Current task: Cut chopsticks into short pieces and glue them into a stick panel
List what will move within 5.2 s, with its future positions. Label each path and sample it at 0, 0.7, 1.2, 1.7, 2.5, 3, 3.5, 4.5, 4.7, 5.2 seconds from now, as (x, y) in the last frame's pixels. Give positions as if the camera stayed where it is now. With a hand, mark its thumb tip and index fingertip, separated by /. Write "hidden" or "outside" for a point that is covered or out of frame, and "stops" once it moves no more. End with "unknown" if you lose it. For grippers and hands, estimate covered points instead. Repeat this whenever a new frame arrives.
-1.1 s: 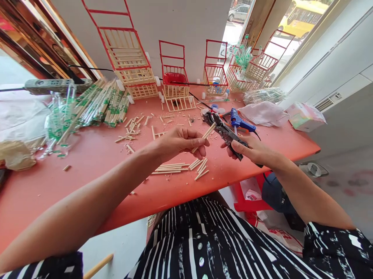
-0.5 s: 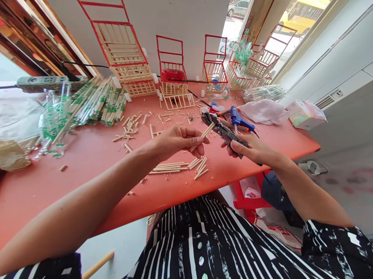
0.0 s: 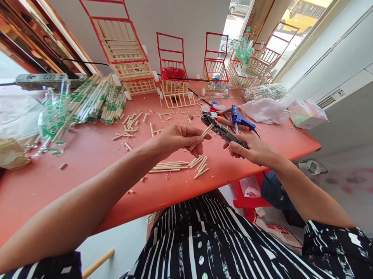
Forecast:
black cutting pliers: (224, 133) (223, 136) (218, 128) (219, 128) (215, 128) (215, 127) (212, 123) (213, 125) (215, 127) (211, 126)
pair of short wooden chopstick pieces: (202, 136) (202, 137) (197, 129) (196, 130) hidden hidden (193, 123) (193, 124) (195, 126) (192, 125)
left hand: (210, 143)/(211, 140) (209, 143)/(209, 144) (203, 136)/(204, 138) (203, 136)/(202, 138) (205, 131)/(200, 139) (207, 128)/(200, 135) (204, 123)/(200, 129) (204, 124)/(199, 130) (206, 126)/(202, 131) (201, 126)/(199, 130)
right hand: (225, 143)/(231, 153) (221, 144)/(235, 154) (217, 137)/(232, 147) (215, 137)/(229, 147) (211, 141)/(223, 136) (213, 142)/(224, 136) (210, 135)/(225, 137) (209, 138)/(220, 142) (211, 138)/(223, 144) (207, 137)/(221, 145)

